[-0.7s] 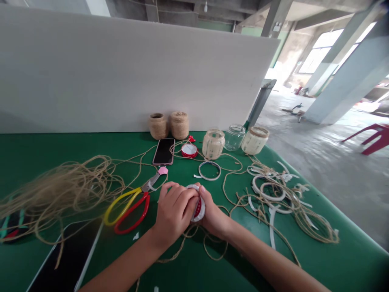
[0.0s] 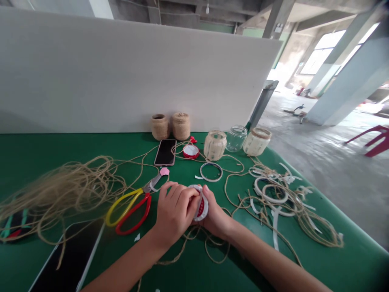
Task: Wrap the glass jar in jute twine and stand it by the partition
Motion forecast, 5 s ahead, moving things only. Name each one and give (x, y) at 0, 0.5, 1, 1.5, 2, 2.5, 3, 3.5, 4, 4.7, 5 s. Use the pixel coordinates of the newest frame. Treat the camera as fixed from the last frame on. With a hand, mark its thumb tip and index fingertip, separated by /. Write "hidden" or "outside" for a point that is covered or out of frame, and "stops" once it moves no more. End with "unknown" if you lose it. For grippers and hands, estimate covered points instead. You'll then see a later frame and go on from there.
white tape roll with red label: (198, 204) (198, 204) (198, 206) (199, 200) (208, 186) (207, 187) (210, 191) (200, 204) (192, 192) (196, 202) (196, 203)
left hand: (196, 196)/(198, 195) (195, 195)/(197, 195) (194, 196)/(197, 197) (193, 198)/(196, 203) (182, 194)/(183, 198) (186, 198)/(191, 201) (185, 184)/(189, 183) (195, 192)/(200, 187) (182, 182)/(184, 182) (190, 190)/(192, 197) (190, 191)/(194, 196)
right hand: (203, 184)/(186, 197) (201, 186)/(190, 197) (199, 187)/(185, 202) (203, 181)/(187, 196) (216, 172)/(198, 185) (215, 172)/(198, 186) (218, 173)/(193, 186) (207, 179)/(184, 194) (203, 184)/(185, 196) (200, 188)/(191, 201) (202, 185)/(197, 191)

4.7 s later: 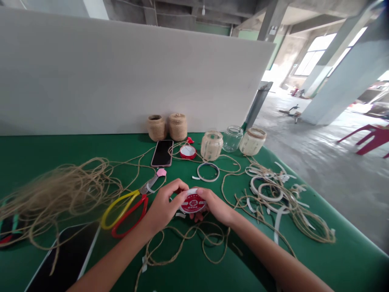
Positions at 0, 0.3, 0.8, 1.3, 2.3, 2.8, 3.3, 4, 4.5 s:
white tape roll with red label: (193, 202) (193, 203) (192, 193) (192, 193) (191, 190) (191, 191) (192, 191) (193, 194) (193, 194)
left hand: (186, 191)/(188, 197) (187, 192)/(190, 197) (192, 195)/(193, 199) (192, 197)/(193, 200) (191, 201)/(195, 201) (191, 199)/(194, 199) (192, 201)/(195, 201) (192, 197)/(194, 197) (193, 197)/(195, 198)
right hand: (197, 188)/(187, 201) (199, 185)/(193, 192) (199, 194)/(195, 194) (197, 193)/(195, 197) (197, 194)/(196, 200) (198, 194)/(196, 199) (198, 195)/(197, 199) (199, 193)/(194, 193) (198, 195)/(196, 196)

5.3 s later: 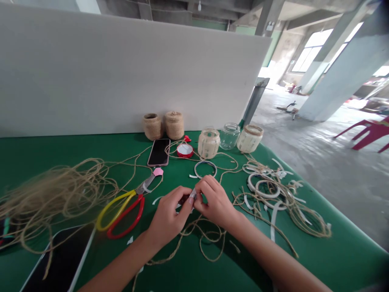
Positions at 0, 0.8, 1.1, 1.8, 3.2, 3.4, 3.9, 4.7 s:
white tape roll with red label: (191, 197) (191, 195) (193, 193) (195, 190) (193, 198) (194, 196) (197, 206) (195, 196)
long white tape strip: hidden hidden hidden (200, 176) (199, 182) (201, 180) (197, 185) (209, 177)
left hand: (192, 198)/(195, 200) (190, 197)/(193, 198) (188, 195)/(192, 193) (186, 191)/(188, 194) (188, 190)/(187, 196) (187, 191)/(189, 196) (191, 190)/(191, 199) (185, 189)/(184, 197)
right hand: (200, 194)/(198, 200) (198, 191)/(197, 194) (203, 184)/(203, 188) (209, 174)/(209, 179) (204, 180)/(207, 183) (206, 179)/(209, 182) (202, 184)/(206, 185) (218, 177)/(220, 174)

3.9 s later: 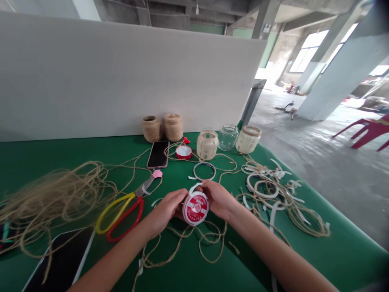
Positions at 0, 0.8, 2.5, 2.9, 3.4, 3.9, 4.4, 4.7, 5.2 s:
white tape roll with red label: (196, 208) (193, 197) (190, 210) (187, 202) (180, 197) (168, 178) (161, 174) (164, 176) (178, 184)
long white tape strip: (196, 187) (208, 178) (194, 190) (204, 178) (209, 173) (208, 165) (248, 165) (235, 174) (226, 179)
left hand: (190, 192)/(189, 201) (184, 191)/(182, 198) (185, 196)/(182, 202) (183, 191)/(181, 198) (172, 187)/(172, 191) (154, 175)/(157, 173) (148, 173)/(150, 173) (153, 174)/(155, 176) (170, 182)/(170, 187)
right hand: (201, 185)/(205, 186) (217, 178)/(219, 175) (206, 180)/(206, 182) (216, 172)/(220, 173) (226, 168)/(231, 169) (236, 166)/(240, 167) (258, 161)/(257, 161) (241, 164)/(237, 167) (196, 193)/(187, 178)

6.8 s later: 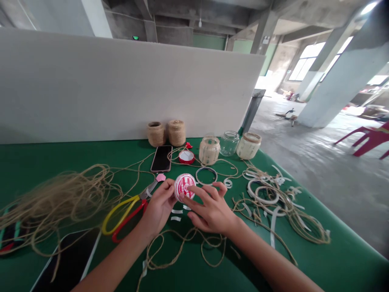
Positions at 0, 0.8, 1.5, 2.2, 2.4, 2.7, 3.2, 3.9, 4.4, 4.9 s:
white tape roll with red label: (185, 187) (185, 186) (180, 189) (178, 190) (174, 190) (173, 193) (172, 193) (175, 195) (179, 197) (182, 198)
left hand: (176, 186)/(177, 190) (174, 185)/(176, 183) (170, 183)/(173, 179) (167, 182)/(170, 182) (165, 182)/(168, 180) (164, 182)/(166, 180) (164, 183)/(168, 180) (168, 185)/(172, 182) (171, 187)/(176, 184) (175, 187)/(175, 191)
right hand: (190, 212)/(181, 196) (191, 214)/(180, 199) (190, 220)/(182, 204) (189, 222)/(178, 206) (190, 222)/(179, 206) (194, 215)/(183, 201) (198, 209)/(187, 196) (200, 201)/(193, 186) (197, 196)/(193, 197) (196, 190)/(194, 200)

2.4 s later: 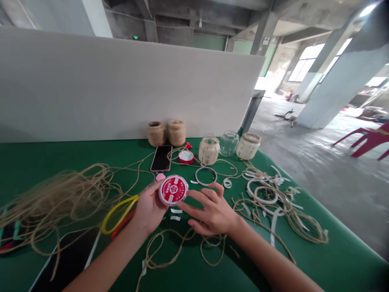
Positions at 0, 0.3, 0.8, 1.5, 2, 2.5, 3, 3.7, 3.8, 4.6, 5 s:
white tape roll with red label: (174, 190) (173, 192) (172, 193) (175, 195) (179, 197) (181, 198) (183, 196) (186, 201) stops
left hand: (164, 182)/(168, 180) (164, 182)/(166, 180) (164, 182)/(168, 179) (168, 185)/(172, 182) (171, 186)/(175, 184) (175, 187)/(175, 191) (175, 187)/(177, 185) (177, 193)/(177, 200) (178, 193)/(178, 200) (186, 208)/(188, 211) (187, 207)/(189, 210)
right hand: (190, 221)/(178, 206) (194, 214)/(182, 200) (198, 209)/(187, 196) (199, 201)/(193, 186) (196, 195)/(192, 197) (196, 190)/(194, 200) (196, 194)/(193, 197) (199, 201)/(196, 206) (201, 199)/(197, 205) (196, 205)/(194, 208) (196, 204)/(195, 207)

